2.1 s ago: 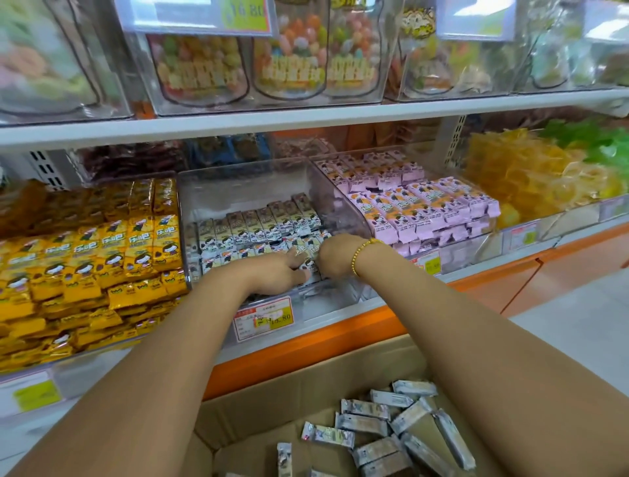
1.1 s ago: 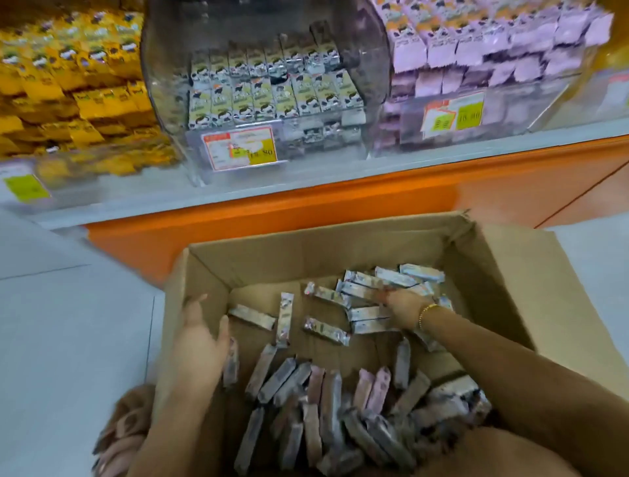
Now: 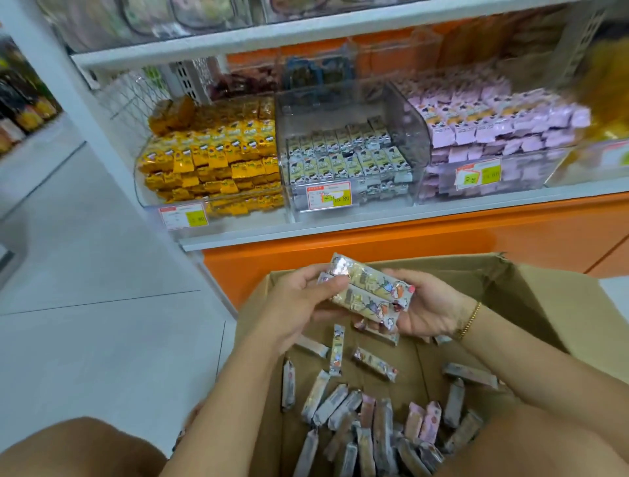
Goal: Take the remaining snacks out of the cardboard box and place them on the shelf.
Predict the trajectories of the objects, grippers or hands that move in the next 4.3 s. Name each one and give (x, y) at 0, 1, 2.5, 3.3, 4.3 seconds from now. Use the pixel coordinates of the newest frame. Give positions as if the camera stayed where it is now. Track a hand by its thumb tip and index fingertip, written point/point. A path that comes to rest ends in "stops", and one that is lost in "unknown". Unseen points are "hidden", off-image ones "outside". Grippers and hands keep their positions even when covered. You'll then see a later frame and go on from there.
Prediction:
pair of white snack packets: (366, 292) (332, 116) (301, 138) stops
pair of white snack packets: (375, 364) (375, 364) (365, 357) (347, 332) (318, 226)
left hand: (348, 283)/(346, 272) (312, 189)/(299, 160) (277, 348)/(268, 309) (278, 339)/(269, 311) (321, 255)/(323, 245)
right hand: (382, 272)/(349, 287) (334, 126)/(336, 140) (370, 370)/(377, 352) (334, 345)/(356, 344) (345, 230)/(351, 192)

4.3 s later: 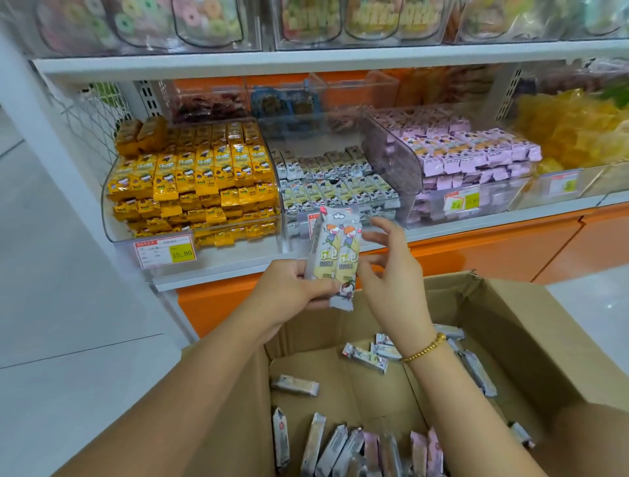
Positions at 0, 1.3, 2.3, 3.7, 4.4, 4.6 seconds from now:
open cardboard box: (403, 393) (403, 393) (403, 393) (396, 413) (419, 390) (419, 390)
pair of white snack packets: (335, 256) (309, 158) hidden hidden (313, 162) (313, 162)
pair of white snack packets: hidden hidden (327, 451) (353, 363) (342, 314) (353, 286)
left hand: (339, 286)/(340, 276) (297, 246)/(303, 236) (273, 399)/(255, 362) (281, 399)/(257, 362) (335, 332)/(333, 317) (351, 311)/(347, 291)
right hand: (361, 258)/(367, 219) (323, 151)/(330, 168) (334, 454)/(316, 415) (355, 387)/(368, 362) (360, 335)/(350, 275) (382, 295)/(375, 279)

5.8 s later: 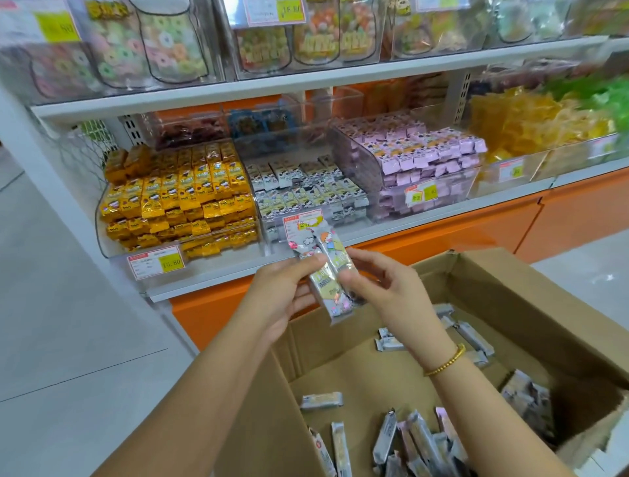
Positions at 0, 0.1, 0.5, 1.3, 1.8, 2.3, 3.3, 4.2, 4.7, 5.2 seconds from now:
open cardboard box: (418, 384) (418, 384) (418, 384) (424, 393) (424, 395) (415, 387) stops
pair of white snack packets: (329, 270) (325, 252) (318, 187) (377, 346) (366, 383) (351, 325) (369, 277) (318, 158) (304, 162) (309, 165)
left hand: (327, 260)/(328, 259) (320, 244)/(321, 245) (300, 218)/(288, 201) (296, 346)/(292, 345) (297, 354)/(294, 341) (327, 323)/(333, 335) (350, 289)/(341, 282) (294, 216)/(288, 199) (288, 228)/(291, 209) (302, 343)/(301, 347)
right hand: (337, 275)/(338, 252) (319, 292)/(333, 237) (311, 195)/(319, 182) (360, 352)/(375, 353) (355, 387)/(368, 397) (351, 318)/(341, 322) (384, 251)/(387, 236) (314, 174)/(334, 163) (308, 158)/(316, 172) (360, 288)/(376, 299)

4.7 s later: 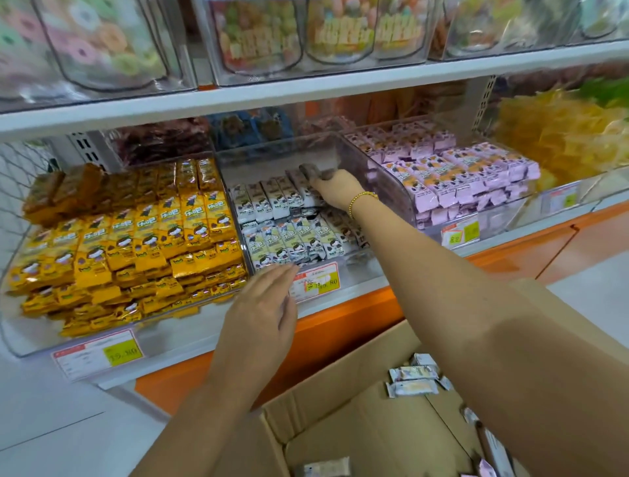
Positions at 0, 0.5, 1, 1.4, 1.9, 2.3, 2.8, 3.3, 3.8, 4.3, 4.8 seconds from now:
open cardboard box: (423, 423) (423, 423) (427, 440) (429, 438) (434, 432) stops
bunch of white snack packets: hidden outside outside outside outside outside outside (381, 411) (351, 261) (318, 207) (335, 154)
left hand: (293, 294)/(295, 264) (313, 452)/(311, 453) outside/(289, 465) outside outside (375, 476)/(375, 427) outside/(423, 449) (364, 394)/(343, 344) (349, 288)/(323, 232) (335, 244)/(327, 215) (312, 274)/(303, 239)
right hand: (311, 180)/(322, 197) (386, 364)/(406, 377) outside outside outside/(384, 450) (442, 440)/(416, 405) (470, 464)/(453, 438) (365, 364)/(382, 359) (322, 271)/(355, 244) (322, 237)/(339, 226) (331, 173)/(350, 147)

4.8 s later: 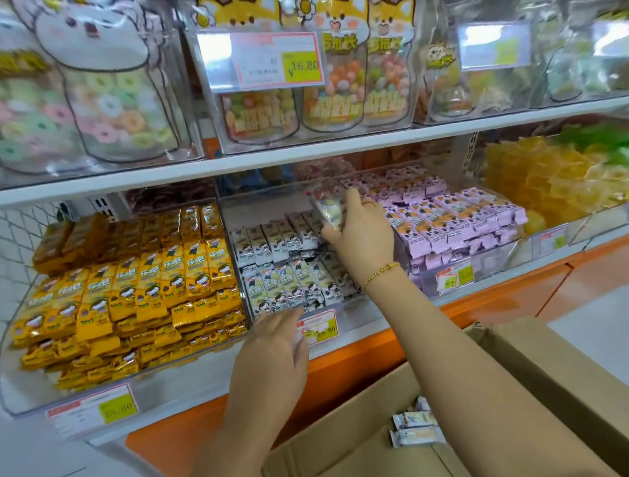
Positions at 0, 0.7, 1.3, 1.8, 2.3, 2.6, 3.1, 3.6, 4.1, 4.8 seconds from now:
open cardboard box: (442, 433) (442, 433) (442, 433) (442, 433) outside outside outside outside stops
bunch of white snack packets: (331, 207) (325, 219) (327, 220) (333, 223) stops
left hand: (310, 324)/(301, 287) (305, 316)/(302, 275) (303, 322)/(301, 282) (325, 453)/(316, 464) outside outside outside outside outside outside/(339, 442)
right hand: (328, 221)/(346, 196) (322, 225)/(323, 216) (337, 222)/(335, 222) (368, 389)/(390, 401) outside outside outside outside/(350, 472) outside/(428, 470) outside/(355, 419)

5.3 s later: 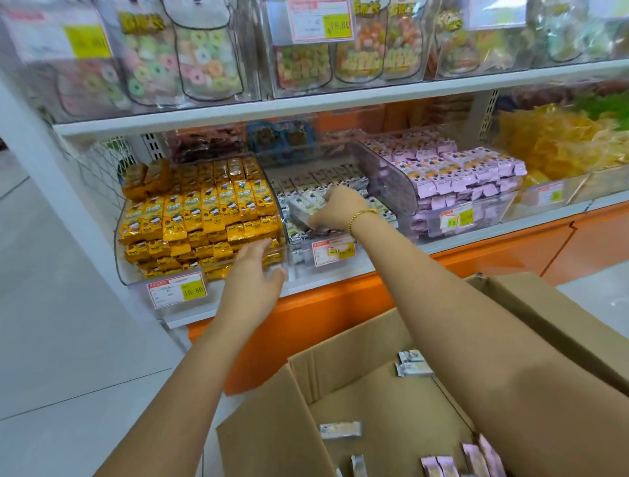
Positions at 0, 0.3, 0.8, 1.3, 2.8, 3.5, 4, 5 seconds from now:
open cardboard box: (423, 398) (423, 398) (423, 398) (431, 417) (440, 415) stops
pair of white snack packets: (305, 208) (294, 215) (298, 220) stops
pair of white snack packets: outside outside outside outside (380, 350) (380, 359) (363, 337) (331, 211)
left hand: (283, 263)/(269, 232) (282, 267)/(278, 239) (318, 398)/(312, 379) (325, 455)/(303, 404) (362, 352)/(371, 345) (366, 361)/(376, 346) (362, 332)/(357, 324) (300, 267)/(295, 245)
right hand: (308, 220)/(326, 219) (293, 222)/(307, 217) (368, 376)/(375, 381) outside (393, 374)/(383, 345) (380, 371)/(389, 352) (371, 357)/(374, 326) (325, 213)/(340, 219)

